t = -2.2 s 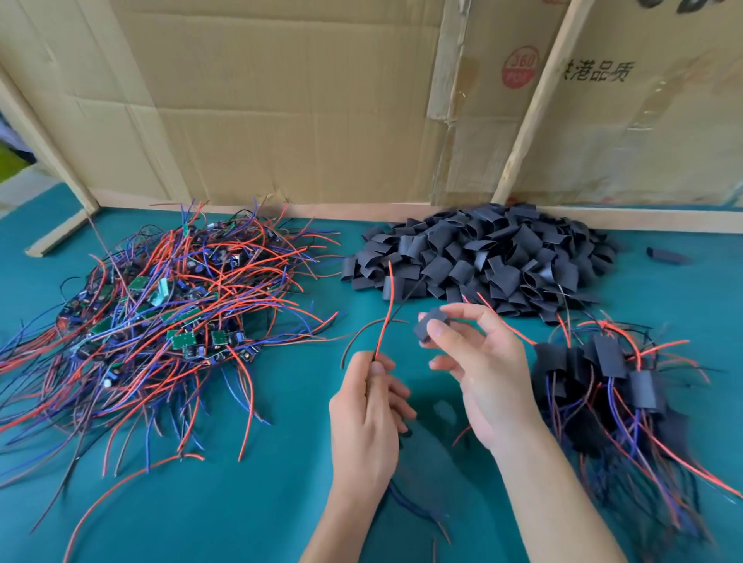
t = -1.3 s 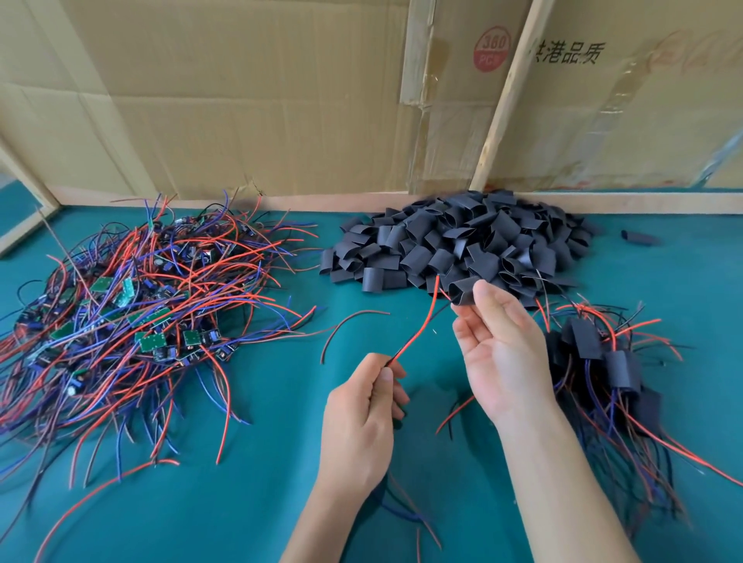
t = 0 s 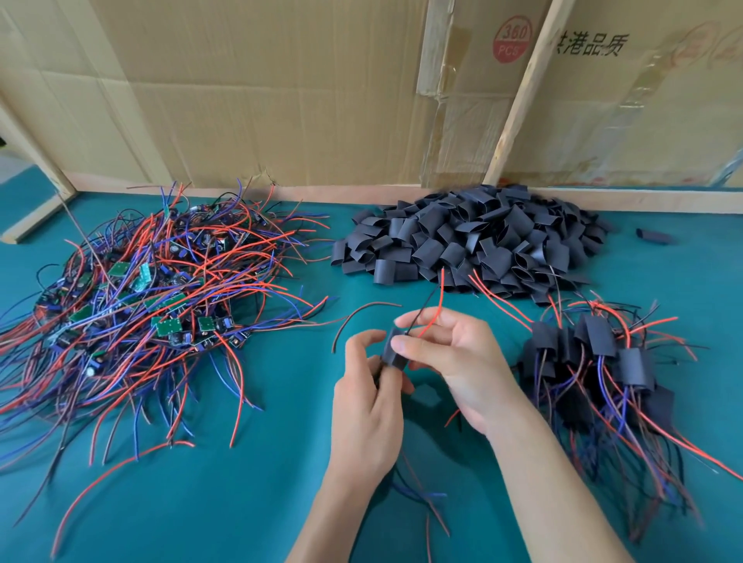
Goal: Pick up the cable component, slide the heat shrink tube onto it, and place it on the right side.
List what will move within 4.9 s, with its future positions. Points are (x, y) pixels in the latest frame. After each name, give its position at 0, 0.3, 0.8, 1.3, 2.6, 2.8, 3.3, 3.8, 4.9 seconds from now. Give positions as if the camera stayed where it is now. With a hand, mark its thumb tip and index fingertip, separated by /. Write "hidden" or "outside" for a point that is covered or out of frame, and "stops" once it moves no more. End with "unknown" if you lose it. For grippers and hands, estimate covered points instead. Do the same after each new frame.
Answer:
small circuit board with wires: (387, 369) (406, 353) (397, 350) (498, 331) hidden hidden hidden hidden hidden
black heat shrink tube: (396, 347) (427, 324) (399, 345) (494, 326) hidden hidden hidden hidden hidden
small circuit board with wires: hidden hidden hidden hidden (239, 338) (317, 330) (437, 324) (396, 399) (373, 385)
left hand: (391, 366)/(393, 342) (403, 367)/(402, 357) (389, 359)/(388, 363) (394, 352)/(408, 381) (372, 349)/(387, 361) (365, 349)/(375, 347) (392, 344)/(386, 297) (375, 350)/(392, 359) (374, 341)/(401, 327)
right hand: (398, 344)/(399, 328) (424, 320)/(432, 307) (402, 338)/(402, 329) (480, 312)/(503, 316) (349, 269)/(352, 276) (394, 241)/(387, 246) (504, 202)/(503, 211) (485, 266)/(462, 313) (381, 341)/(384, 334)

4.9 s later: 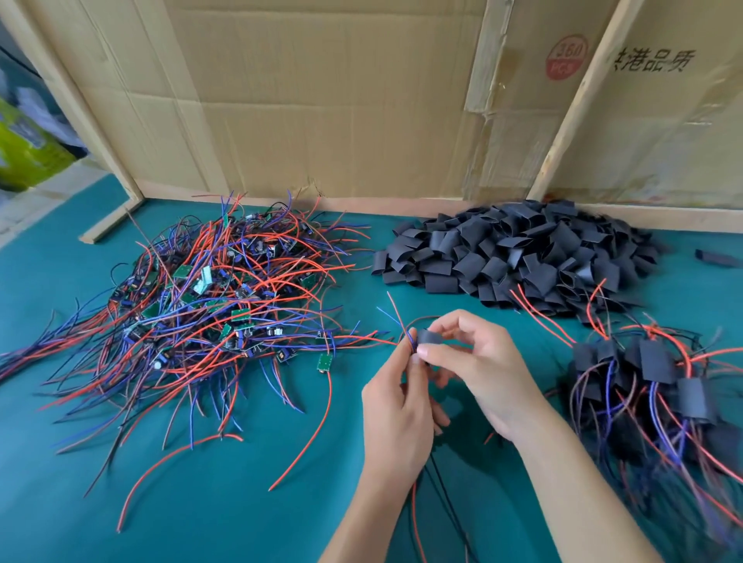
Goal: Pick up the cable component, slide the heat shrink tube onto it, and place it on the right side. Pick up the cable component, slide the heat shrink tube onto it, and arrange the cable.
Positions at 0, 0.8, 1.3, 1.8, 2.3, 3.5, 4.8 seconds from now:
small circuit board with wires: (416, 395) (435, 396) (434, 395) (426, 390) (447, 373) (445, 368) (587, 366)
black heat shrink tube: (427, 341) (502, 301) (483, 317) (440, 360) (480, 332) (451, 361) (587, 362)
left hand: (417, 351)/(446, 338) (445, 386)/(462, 388) (450, 389)/(462, 390) (438, 385)/(439, 353) (447, 386)/(449, 369) (436, 374)/(431, 368) (426, 368)/(432, 375)
right hand: (424, 351)/(427, 344) (503, 294)/(515, 291) (486, 309)/(496, 305) (434, 351)/(438, 342) (476, 322)/(481, 314) (443, 344)/(440, 340) (563, 329)/(573, 317)

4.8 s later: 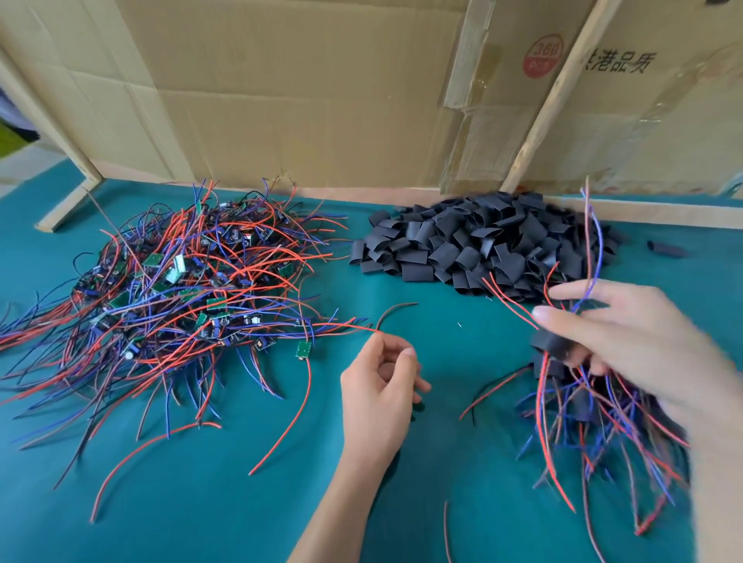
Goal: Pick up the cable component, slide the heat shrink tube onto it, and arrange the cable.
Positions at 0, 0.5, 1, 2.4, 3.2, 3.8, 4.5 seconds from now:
small circuit board with wires: (553, 346) (556, 379) hidden hidden hidden hidden hidden
black heat shrink tube: (553, 342) (556, 379) hidden hidden hidden hidden hidden
small circuit board with wires: (303, 348) (302, 349) (352, 313) (391, 366) (390, 368) (388, 363) (409, 379)
black heat shrink tube: hidden hidden hidden (413, 320) (419, 343) (421, 343) (492, 299)
left hand: (404, 354)/(410, 360) (410, 366)/(411, 373) (416, 366)/(427, 356) (388, 346)/(392, 322) (399, 360)/(414, 346) (390, 364)/(412, 351) (426, 371)/(443, 367)
right hand: (531, 312)/(540, 301) (300, 351)/(286, 335) (353, 315)/(348, 302) (409, 350)/(405, 302) (415, 375)/(404, 324) (413, 345)/(418, 300) (490, 293)/(501, 267)

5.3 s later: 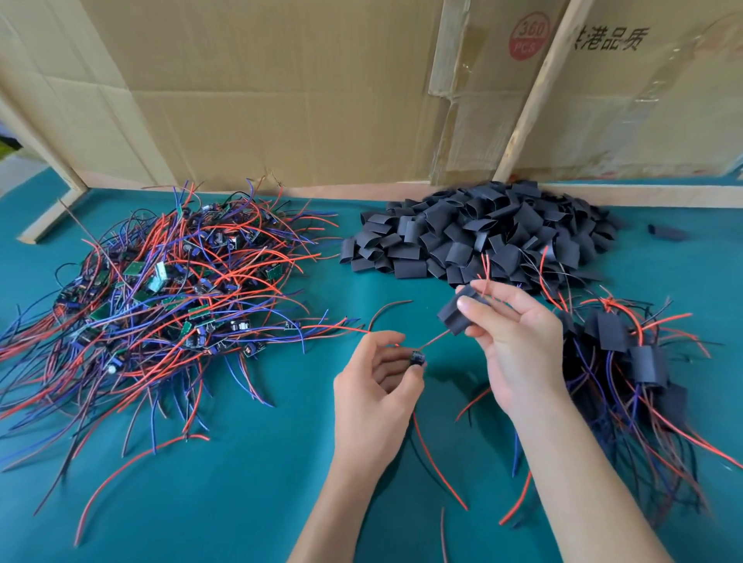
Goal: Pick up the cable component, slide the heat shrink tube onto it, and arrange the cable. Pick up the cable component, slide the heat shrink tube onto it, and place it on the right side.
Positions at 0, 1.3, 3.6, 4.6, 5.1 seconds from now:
small circuit board with wires: (417, 360) (407, 348) (611, 337) stops
black heat shrink tube: (461, 310) (427, 328) (611, 337) stops
small circuit board with wires: hidden hidden (338, 272) (372, 355) (374, 369)
left hand: (415, 369)/(408, 347) (396, 354)/(406, 350) (382, 369)/(394, 364) (388, 347)/(400, 341) (381, 345)/(397, 365)
right hand: (462, 305)/(472, 288) (423, 323)/(429, 306) (299, 235)/(299, 245) (361, 318)/(353, 320) (407, 275)/(415, 258)

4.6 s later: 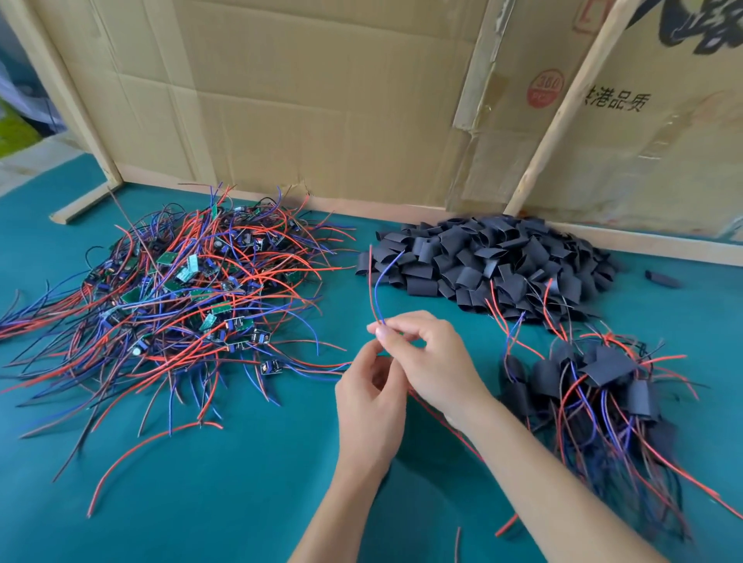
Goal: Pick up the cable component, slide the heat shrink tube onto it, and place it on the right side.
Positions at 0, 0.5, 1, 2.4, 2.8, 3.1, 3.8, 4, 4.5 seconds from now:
small circuit board with wires: (385, 362) (386, 376) (381, 375) (410, 383) (417, 385) (418, 384) (424, 368) (421, 365) (422, 360)
black heat shrink tube: (423, 287) (418, 286) (423, 284) (514, 303) (532, 302) (522, 306) (449, 338) (447, 338) (445, 346)
left hand: (402, 356)/(413, 352) (395, 353)/(408, 374) (380, 350)/(402, 348) (415, 378)/(430, 369) (425, 380)/(439, 366) (424, 379)/(439, 365) (424, 382)/(430, 354) (417, 375)/(431, 362) (414, 373)/(421, 362)
right hand: (380, 326)/(370, 328) (418, 293)/(427, 277) (449, 280)/(444, 291) (496, 310)/(515, 292) (521, 308)/(528, 292) (500, 315)/(515, 299) (434, 349)/(436, 348) (431, 349)/(434, 345) (440, 336)/(437, 336)

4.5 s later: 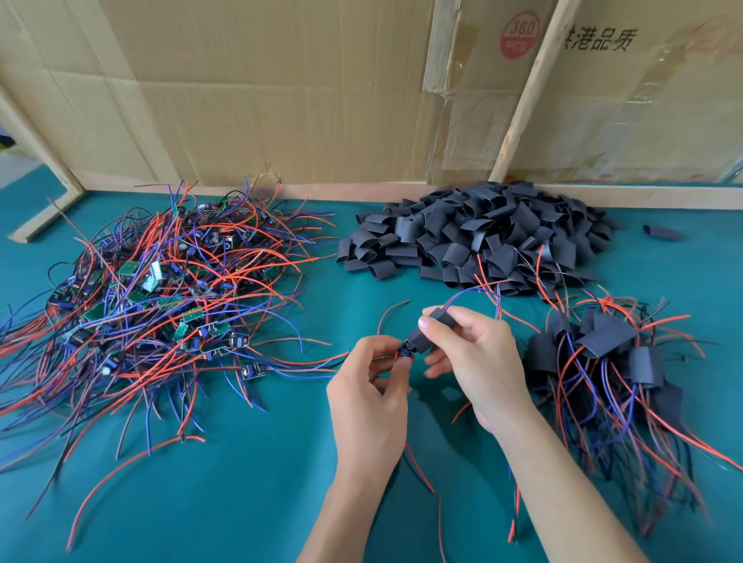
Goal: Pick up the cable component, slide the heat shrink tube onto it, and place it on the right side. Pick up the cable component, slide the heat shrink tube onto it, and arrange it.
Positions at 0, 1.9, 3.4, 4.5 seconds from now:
small circuit board with wires: (252, 370) (306, 302) (363, 373) (359, 373)
black heat shrink tube: hidden hidden (424, 276) (461, 280)
left hand: (402, 361)/(406, 350) (400, 367)/(413, 365) (382, 353)/(385, 331) (375, 348)/(387, 335)
right hand: (425, 321)/(421, 321) (330, 300)/(339, 305) (418, 275)/(428, 264) (468, 274)/(473, 280)

